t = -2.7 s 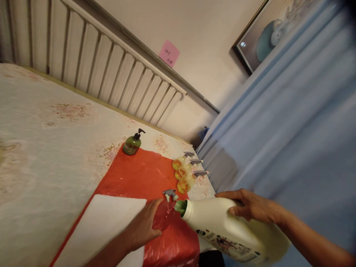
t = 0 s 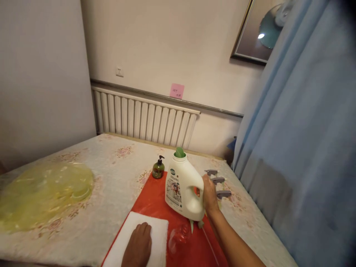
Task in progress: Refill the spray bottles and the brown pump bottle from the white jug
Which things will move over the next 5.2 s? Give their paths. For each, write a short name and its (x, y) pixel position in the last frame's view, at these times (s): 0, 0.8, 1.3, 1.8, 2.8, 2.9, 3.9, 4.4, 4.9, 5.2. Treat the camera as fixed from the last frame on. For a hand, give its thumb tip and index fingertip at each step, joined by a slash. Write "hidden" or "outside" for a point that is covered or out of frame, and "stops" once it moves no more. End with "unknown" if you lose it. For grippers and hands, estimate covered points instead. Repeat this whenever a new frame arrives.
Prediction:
white detergent jug: (182, 187) (161, 193) stops
grey spray trigger head with tube: (197, 223) (197, 223) (197, 223) (197, 218) (203, 208) (205, 207) (206, 201) (194, 219) (190, 225) (190, 226)
right hand: (205, 174)/(199, 184) (180, 179)/(177, 190) (193, 200)/(192, 200) (206, 222)/(207, 224) (204, 211)/(204, 216) (207, 210)/(205, 212) (200, 205)/(199, 196) (188, 224)/(187, 216) (186, 232)/(184, 225) (187, 233)/(183, 227)

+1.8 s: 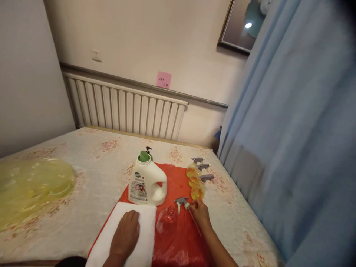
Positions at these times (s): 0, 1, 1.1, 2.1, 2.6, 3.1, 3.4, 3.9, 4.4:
grey spray trigger head with tube: (182, 202) (187, 192) (189, 191) (188, 185) (178, 203) (174, 208) (174, 209) stops
right hand: (191, 204)/(191, 206) (188, 194)/(188, 199) (189, 193)/(188, 196) (182, 189)/(182, 181) (172, 207)/(171, 201) (170, 214)/(168, 208) (171, 214)/(168, 210) (172, 214)/(168, 209) (168, 215)/(170, 208)

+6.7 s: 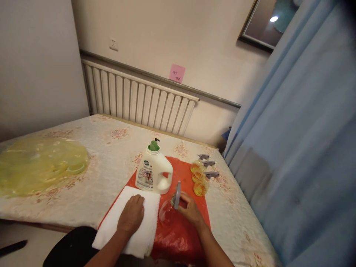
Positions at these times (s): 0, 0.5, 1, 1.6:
right hand: (173, 205)/(173, 200) (173, 205)/(173, 199) (173, 206)/(173, 201) (169, 223)/(178, 197)

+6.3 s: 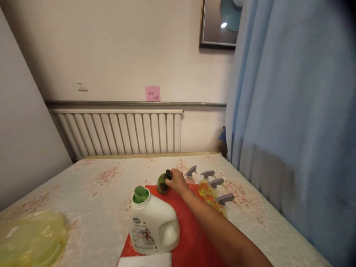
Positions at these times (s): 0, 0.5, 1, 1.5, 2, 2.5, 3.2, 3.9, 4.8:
brown-green pump bottle: (163, 185) (195, 225) outside outside outside outside stops
black pump head with tube: (169, 175) (204, 211) (199, 257) outside (200, 253) (215, 244) (233, 234) (199, 241) (191, 246)
right hand: (168, 178)/(169, 177) (203, 216)/(204, 215) (200, 264)/(200, 263) outside (196, 263)/(196, 259) unknown

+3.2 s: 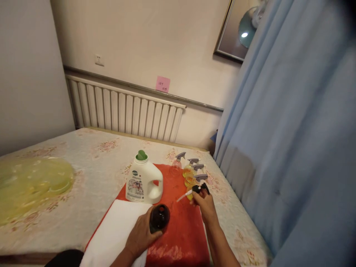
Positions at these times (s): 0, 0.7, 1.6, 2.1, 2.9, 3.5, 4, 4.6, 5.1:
white detergent jug: (143, 180) (143, 180) (141, 181) (151, 157) (200, 208) (209, 226) (207, 227) (208, 229) (209, 231)
black pump head with tube: (199, 189) (175, 200) (168, 201) stops
left hand: (158, 230)/(159, 206) (157, 234)/(156, 207) (156, 239)/(156, 209) (157, 238)/(155, 209) (157, 235)/(154, 208) stops
right hand: (192, 191)/(192, 190) (177, 202)/(177, 204) (152, 179)/(151, 178) (159, 156)/(162, 154) (206, 194)/(208, 192) (214, 215)/(209, 199) (211, 217)/(204, 202) (211, 214)/(204, 201) (208, 215)/(201, 204)

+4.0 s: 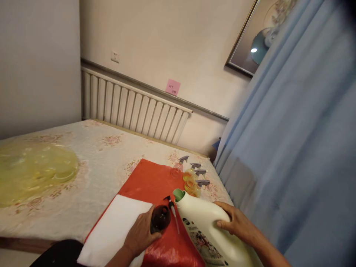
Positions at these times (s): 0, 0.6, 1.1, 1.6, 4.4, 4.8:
right hand: (216, 222)/(209, 207) (217, 219)/(208, 206) (213, 220)/(205, 208) (208, 219)/(200, 209) (204, 210)/(198, 201) (203, 209)/(198, 204)

